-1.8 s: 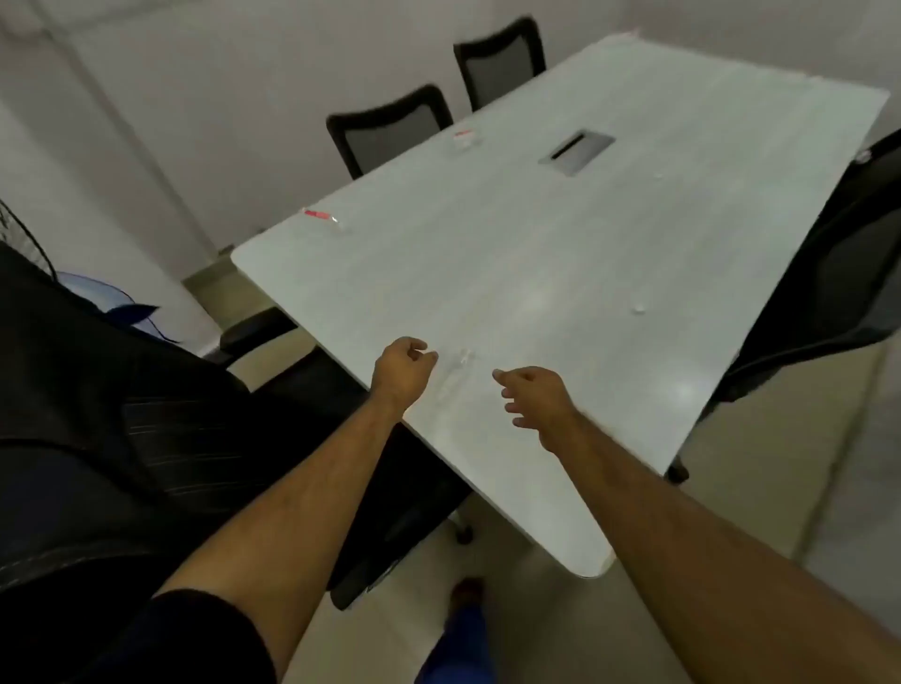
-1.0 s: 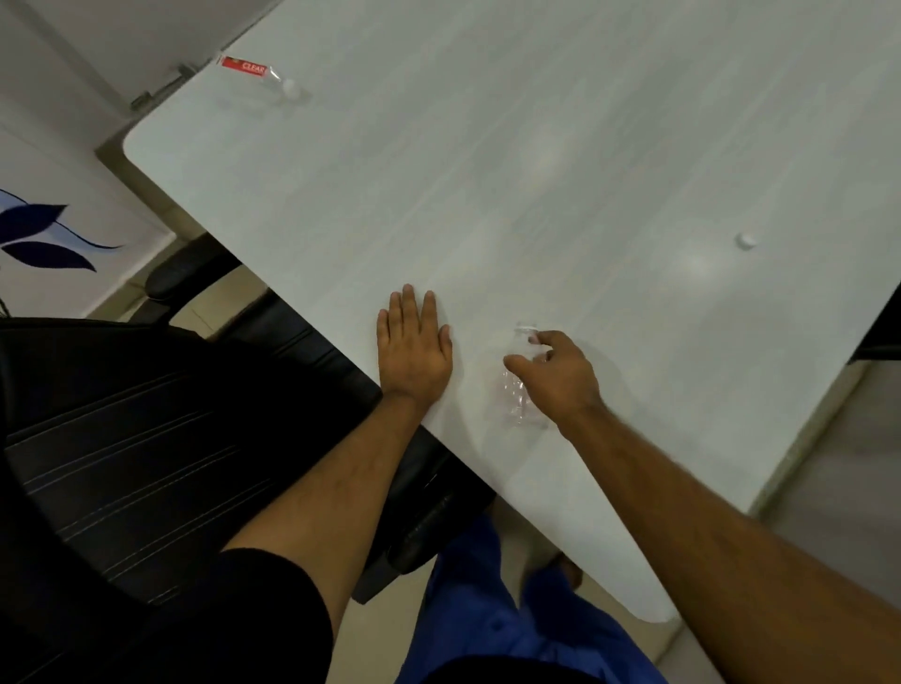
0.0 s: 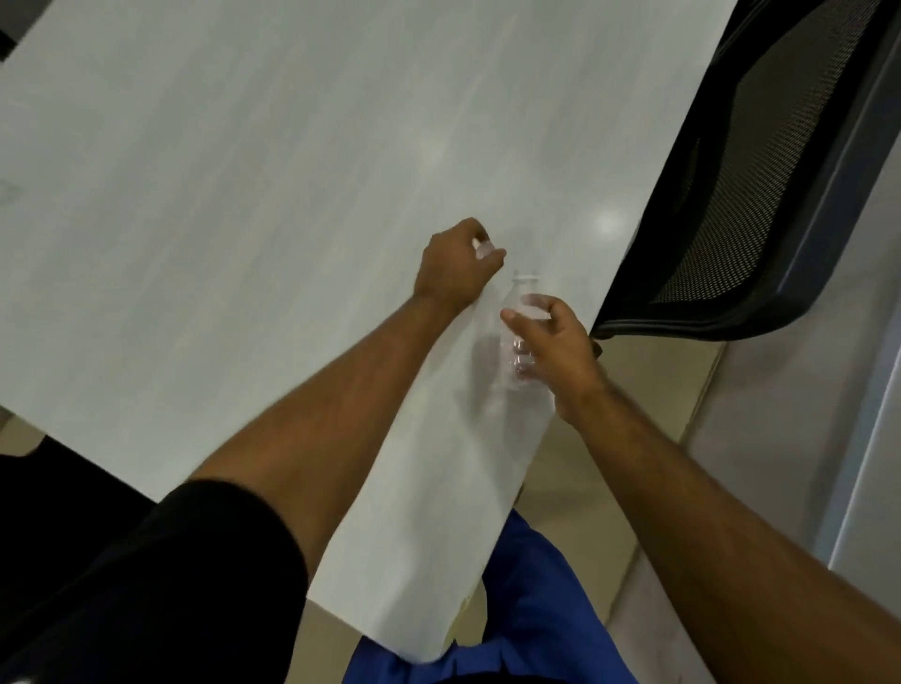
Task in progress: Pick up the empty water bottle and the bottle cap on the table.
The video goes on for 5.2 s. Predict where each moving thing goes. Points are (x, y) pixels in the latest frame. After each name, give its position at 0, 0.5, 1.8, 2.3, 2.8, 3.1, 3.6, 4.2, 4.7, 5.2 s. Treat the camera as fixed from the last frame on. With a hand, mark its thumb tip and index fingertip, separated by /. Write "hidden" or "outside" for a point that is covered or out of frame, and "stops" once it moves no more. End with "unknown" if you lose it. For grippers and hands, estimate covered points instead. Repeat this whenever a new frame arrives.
clear plastic bottle with red label: (522, 333) (365, 495) outside hidden outside outside outside outside outside outside
white bottle cap: (484, 248) (337, 398) outside hidden outside outside outside outside outside outside
left hand: (500, 249)/(483, 246) (326, 405)/(348, 384) outside unknown
right hand: (508, 307)/(522, 299) (359, 456)/(367, 437) outside unknown

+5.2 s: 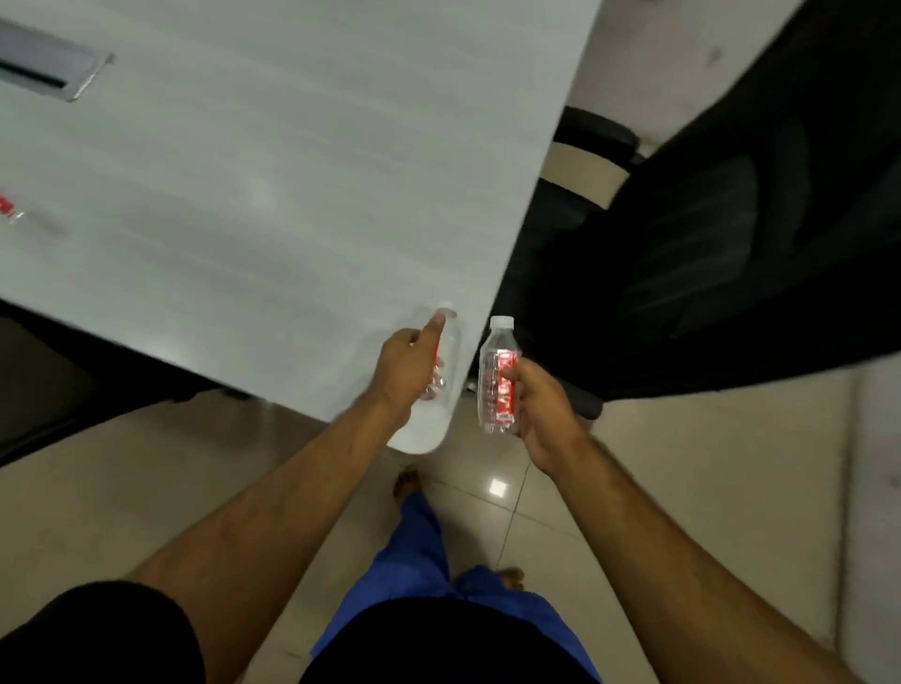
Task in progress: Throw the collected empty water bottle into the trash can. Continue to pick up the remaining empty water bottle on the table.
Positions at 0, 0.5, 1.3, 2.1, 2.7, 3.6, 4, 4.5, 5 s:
clear plastic bottle with red label: (498, 378) (786, 564) outside outside hidden hidden hidden hidden hidden
white bottle cap: (501, 323) (825, 521) outside outside hidden hidden hidden hidden hidden
clear plastic bottle with red label: (439, 353) (735, 511) outside outside outside hidden hidden hidden hidden
left hand: (441, 315)/(442, 346) (768, 507)/(754, 516) outside outside outside outside outside (117, 655)/(110, 640) outside
right hand: (506, 371)/(490, 369) (800, 565)/(776, 552) outside outside outside outside (772, 669)/(759, 672) (234, 468)/(232, 475) outside

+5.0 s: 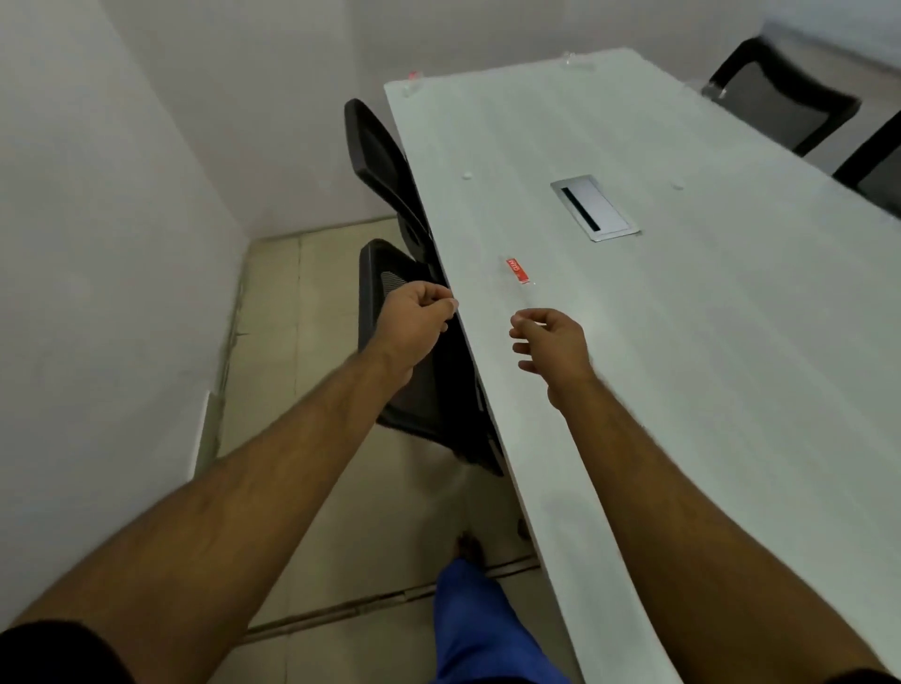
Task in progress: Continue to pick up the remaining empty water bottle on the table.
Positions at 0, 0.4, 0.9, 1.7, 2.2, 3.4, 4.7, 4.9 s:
clear plastic bottle with red label: (515, 276) (513, 270) (502, 242) (497, 195) (468, 159) (391, 69) (428, 103) (422, 98)
white bottle cap: (466, 175) (466, 175) (466, 175) hidden hidden (379, 19) (436, 66) (432, 58)
clear plastic bottle with red label: (412, 83) (412, 83) (412, 83) (412, 83) (412, 83) (412, 83) (419, 70) (419, 58)
left hand: (450, 300)/(452, 297) (460, 225)/(460, 228) (446, 186)/(446, 187) (471, 173)/(469, 166) (445, 110)/(449, 111) (372, 14)/(379, 16) (410, 67)/(416, 63) (410, 48)/(423, 53)
right hand: (516, 318)/(516, 318) (505, 260)/(518, 256) (466, 220)/(496, 221) (475, 157)/(494, 170) (442, 117)/(460, 133) (375, 15)/(361, 32) (420, 61)/(425, 77) (410, 53)/(418, 71)

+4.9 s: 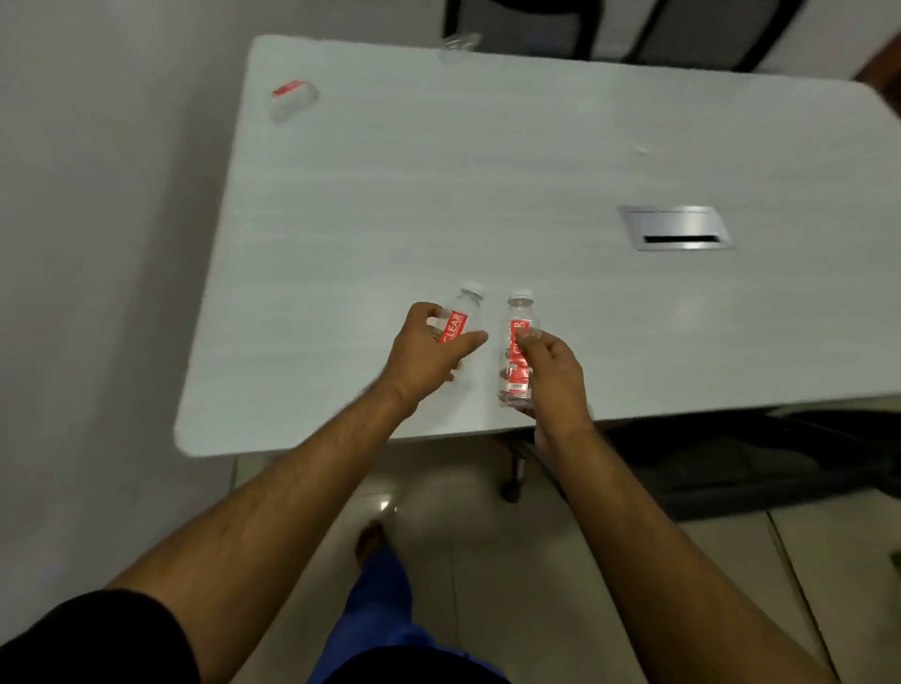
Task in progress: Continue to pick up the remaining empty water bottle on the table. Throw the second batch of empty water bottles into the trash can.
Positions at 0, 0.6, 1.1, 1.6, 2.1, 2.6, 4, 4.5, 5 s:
clear plastic bottle with red label: (518, 353) outside outside outside outside outside outside outside hidden
white bottle cap: (521, 295) outside outside outside outside outside outside outside hidden
clear plastic bottle with red label: (458, 322) outside outside outside outside outside outside outside hidden
left hand: (483, 326)/(448, 309) outside outside outside outside outside outside outside outside
right hand: (520, 331)/(524, 335) outside outside outside outside outside outside outside outside

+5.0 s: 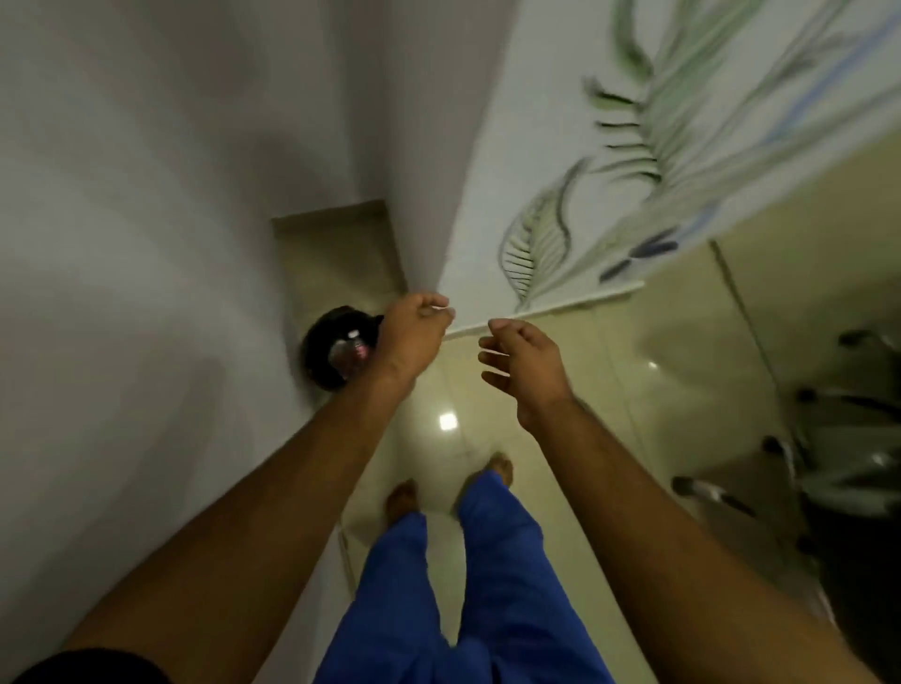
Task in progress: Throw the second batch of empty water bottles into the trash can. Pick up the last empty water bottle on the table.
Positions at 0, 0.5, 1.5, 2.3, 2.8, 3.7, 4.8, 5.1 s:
left hand: (450, 310)/(451, 304) outside outside outside outside outside outside outside
right hand: (492, 328)/(487, 329) outside outside outside outside outside outside outside

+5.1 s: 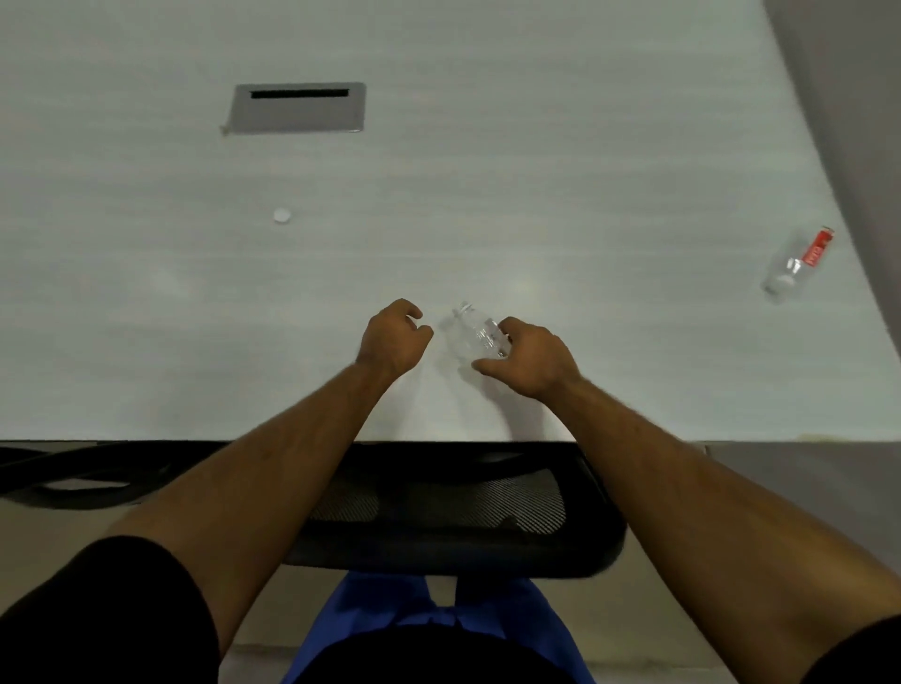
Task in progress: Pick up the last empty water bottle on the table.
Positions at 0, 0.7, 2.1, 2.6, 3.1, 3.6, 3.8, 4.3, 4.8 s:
clear plastic bottle with red label: (483, 331) (334, 232) (759, 354) (780, 313) (859, 340) (896, 310) (878, 302) (787, 255) (344, 336)
white bottle cap: (282, 216) hidden (742, 265) (757, 267) (875, 267) outside (896, 251) (781, 201) (284, 266)
clear plastic bottle with red label: (798, 262) (798, 262) (798, 262) (798, 262) (798, 262) (806, 247) (782, 252) (678, 237) (244, 374)
left hand: (424, 328)/(416, 319) (289, 211)/(275, 206) (743, 264)/(761, 261) (767, 256)/(767, 257) (874, 264)/(892, 265) (850, 254)/(802, 233) (833, 268)/(777, 256) (725, 248)/(683, 229) (253, 415)/(177, 403)
right hand: (476, 363)/(499, 344) (319, 253)/(344, 235) (783, 297)/(728, 326) (756, 304)/(800, 299) outside/(821, 318) outside/(880, 294) (898, 286)/(872, 291) (810, 233)/(784, 243) (351, 325)/(342, 304)

